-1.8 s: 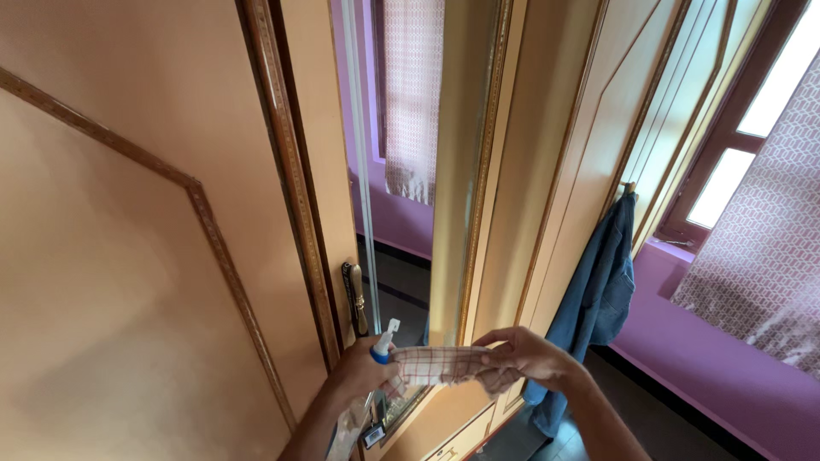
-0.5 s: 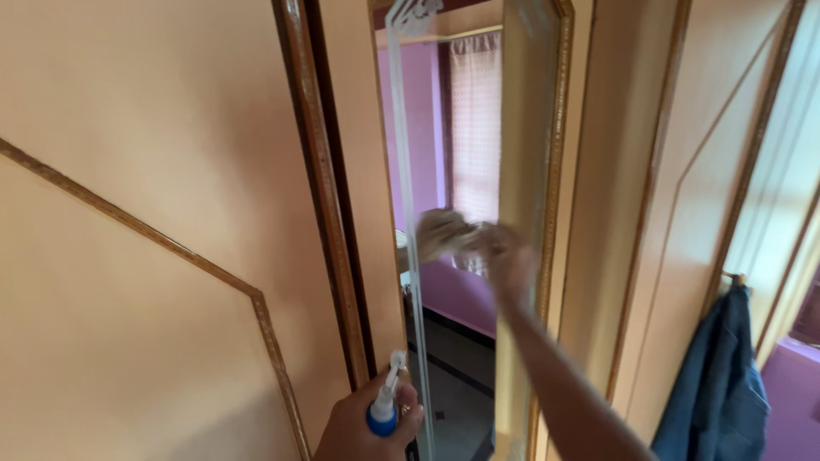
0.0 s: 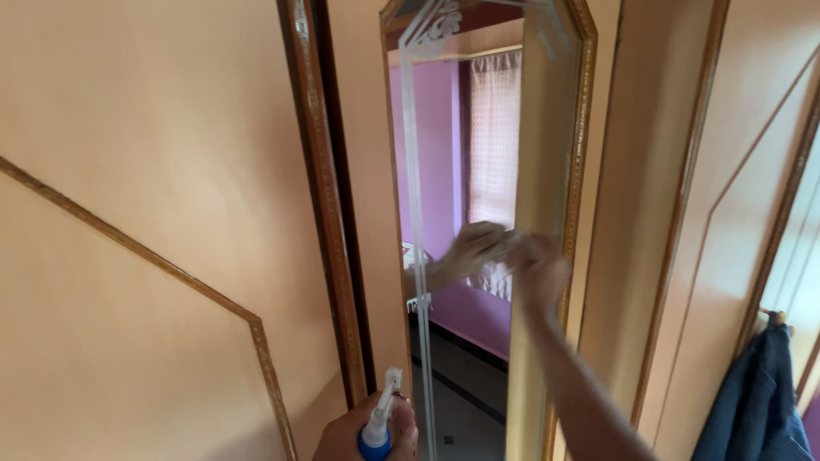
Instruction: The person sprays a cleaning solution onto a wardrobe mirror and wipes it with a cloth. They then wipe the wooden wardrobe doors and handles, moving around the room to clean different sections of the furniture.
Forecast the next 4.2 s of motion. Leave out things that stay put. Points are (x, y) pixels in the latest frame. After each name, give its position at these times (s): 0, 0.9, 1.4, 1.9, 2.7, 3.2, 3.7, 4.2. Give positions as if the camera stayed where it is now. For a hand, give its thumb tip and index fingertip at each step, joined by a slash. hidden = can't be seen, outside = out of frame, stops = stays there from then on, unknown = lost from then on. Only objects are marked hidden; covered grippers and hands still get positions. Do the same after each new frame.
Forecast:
clear spray bottle with blue collar: (374, 439) (388, 395) (394, 400) (402, 401) (388, 421) (391, 429) (390, 443) outside
white checkered cloth: (518, 248) (504, 170) (474, 271) (432, 324) (487, 326) (422, 395) (492, 343) (481, 402)
left hand: (410, 433)/(406, 420) (421, 386)/(416, 374) (425, 392)/(423, 379) (432, 393)/(426, 385) (418, 410)/(414, 403) (419, 421)/(418, 413) (420, 434)/(416, 426) (486, 435)/(466, 418)
right hand: (526, 237)/(511, 251) (515, 172)/(512, 165) (485, 262)/(486, 257) (449, 323)/(440, 317) (491, 322)/(488, 321) (439, 425)/(427, 416) (512, 333)/(511, 331) (496, 366)/(487, 359)

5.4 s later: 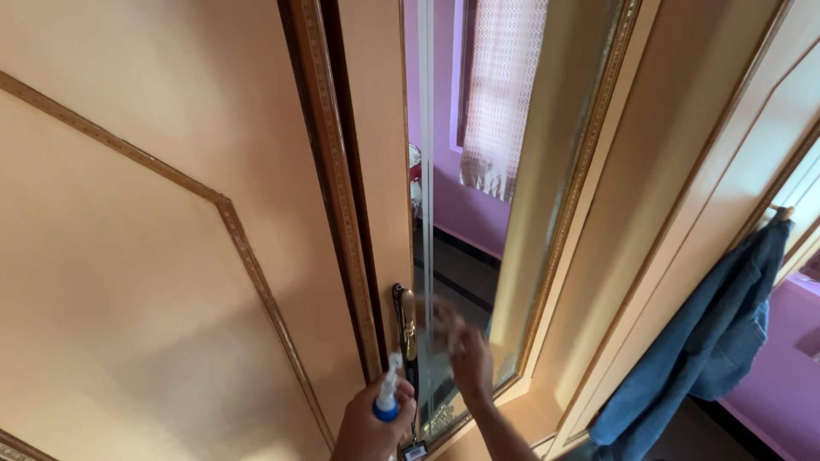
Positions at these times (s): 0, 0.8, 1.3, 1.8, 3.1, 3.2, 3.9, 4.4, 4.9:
clear spray bottle with blue collar: (386, 410) (377, 414) (350, 427) (333, 401) (228, 352) (226, 357) (307, 353) (297, 361) (314, 368)
white checkered cloth: (446, 325) (435, 262) (474, 276) (410, 54) outside outside outside outside (606, 13)
left hand: (413, 406)/(410, 396) (407, 410)/(406, 398) (385, 423)/(384, 404) (384, 396)/(382, 378) (329, 215)/(335, 206) (327, 223)/(335, 204) (384, 268)/(389, 252) (378, 286)/(382, 268) (379, 294)/(382, 280)
right hand: (451, 342)/(454, 331) (440, 285)/(443, 264) (496, 265)/(495, 278) (439, 70)/(429, 17) outside outside (587, 1)/outside outside (568, 40)/outside

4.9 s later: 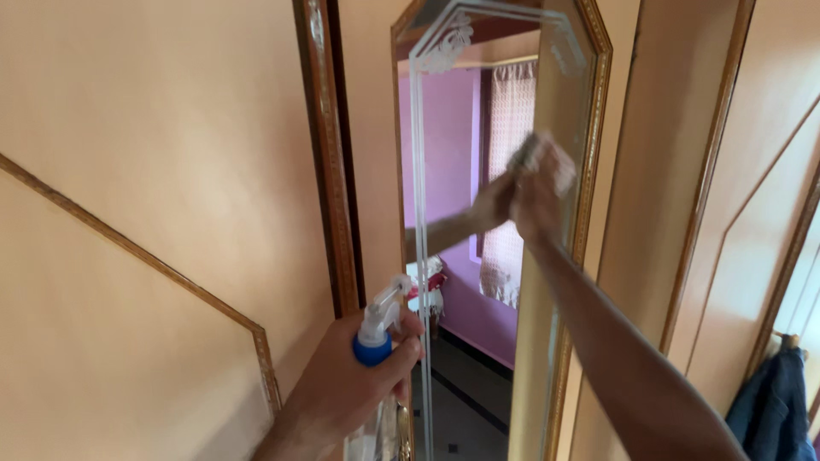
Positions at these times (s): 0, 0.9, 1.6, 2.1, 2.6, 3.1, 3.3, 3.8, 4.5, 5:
clear spray bottle with blue collar: (373, 397) (376, 417) (381, 444) (394, 456) outside outside outside outside outside outside
white checkered cloth: (548, 164) (431, 299) (461, 323) (444, 302) (513, 369) (581, 425) (603, 445) outside (581, 350) (546, 283)
mirrored wardrobe door: (487, 243) (487, 243) (487, 243) (443, 259) (469, 289) (563, 388) (590, 424) (581, 404) (583, 348) (604, 303)
left hand: (416, 344)/(416, 336) (409, 368)/(410, 358) (410, 413)/(404, 400) (418, 419)/(411, 387) (452, 450)/(449, 432) outside/(455, 460) outside/(478, 451) outside/(465, 426) (506, 399)/(483, 385) (519, 396)/(498, 396)
right hand: (526, 179)/(539, 150) (413, 336)/(414, 301) (452, 330)/(460, 303) (434, 322)/(440, 291) (530, 365)/(521, 355) (612, 420)/(594, 400) (642, 441)/(618, 416) (678, 459)/(642, 429) (583, 365)/(574, 326) (548, 287)/(529, 285)

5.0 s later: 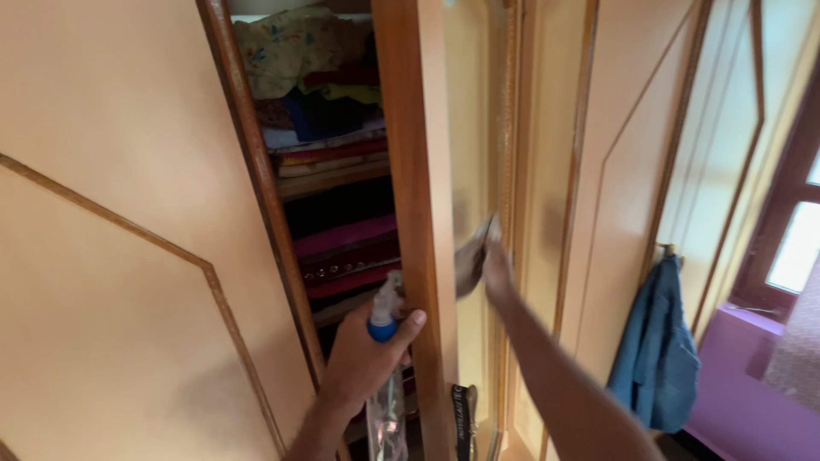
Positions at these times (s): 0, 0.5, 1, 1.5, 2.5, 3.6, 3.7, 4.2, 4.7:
clear spray bottle with blue collar: (384, 387) (391, 370) (401, 350) (405, 325) (408, 343) (414, 389) (417, 388) (420, 416) (422, 430)
white checkered cloth: (491, 234) (465, 269) (485, 118) (483, 265) (492, 358) (489, 380) (489, 309) (488, 267) (484, 247)
mirrored wardrobe door: (455, 230) (445, 222) (457, 217) (456, 193) (463, 211) (465, 238) (463, 239) (471, 284) (458, 290)
left hand: (420, 314)/(412, 319) (430, 309)/(418, 314) (437, 305)/(425, 313) (439, 305)/(423, 303) (445, 311)/(431, 316) (447, 305)/(435, 311) (446, 304)/(436, 309) (447, 354)/(444, 345) (444, 374)/(439, 372)
right hand: (491, 237)/(477, 237) (469, 288)/(458, 282) (487, 126)/(470, 134) (484, 283)/(470, 283) (496, 346)/(480, 351) (496, 369)/(478, 365) (486, 316)/(476, 314) (495, 287)/(476, 287) (489, 265)/(483, 263)

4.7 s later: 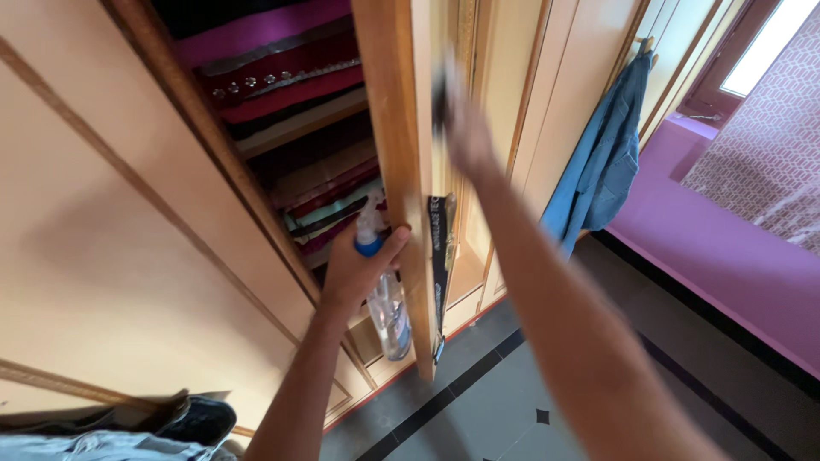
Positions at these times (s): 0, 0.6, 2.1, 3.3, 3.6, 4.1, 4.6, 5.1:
clear spray bottle with blue collar: (383, 288) (387, 286) (374, 269) (342, 243) (300, 169) (295, 132) (291, 121) (297, 119)
white checkered cloth: (451, 87) (459, 228) (436, 200) outside (416, 118) outside (453, 30) outside
mirrored wardrobe door: (420, 141) (413, 128) (400, 69) (397, 22) outside outside outside outside
left hand: (405, 234)/(400, 231) (401, 248)/(394, 242) (392, 231)/(389, 235) (376, 230)/(370, 212) (318, 88)/(318, 79) (316, 14)/(319, 43) (317, 11)/(315, 53) (316, 14)/(317, 50)
right hand: (456, 110)/(449, 108) (461, 226)/(442, 233) (442, 197)/(420, 209) outside (427, 150)/(411, 131) outside (450, 35)/(430, 45) outside

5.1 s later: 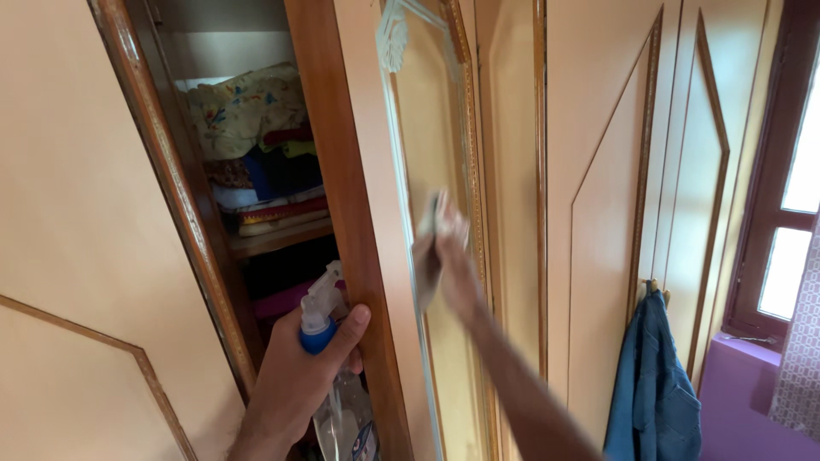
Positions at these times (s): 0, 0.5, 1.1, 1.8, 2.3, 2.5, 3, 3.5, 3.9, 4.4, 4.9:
clear spray bottle with blue collar: (340, 391) (347, 395) (347, 399) (350, 396) (349, 390) (348, 392) (342, 401) (325, 441) outside outside outside
white checkered cloth: (445, 218) (446, 305) (460, 293) (447, 210) (457, 193) (476, 227) (457, 272) (450, 169) (369, 57) (398, 371) outside
mirrored wardrobe door: (410, 243) (419, 247) (411, 253) (411, 253) (410, 246) (407, 252) (397, 266) (348, 351) (317, 459) stops
left hand: (365, 309)/(364, 324) (371, 305)/(368, 323) (371, 308)/(369, 322) (377, 309)/(376, 322) (379, 311)/(375, 327) (378, 309)/(376, 324) (374, 310)/(377, 322) (371, 328)/(374, 335) (310, 372)/(322, 363) (265, 413)/(279, 393) (92, 274)/(124, 284)
right hand: (451, 249)/(443, 233) (451, 334)/(447, 293) (465, 312)/(447, 308) (456, 237)/(446, 223) (461, 219)/(447, 217) (476, 215)/(461, 225) (461, 287)/(449, 271) (468, 119)/(450, 99) (368, 170)/(339, 86) (416, 437)/(384, 382) outside

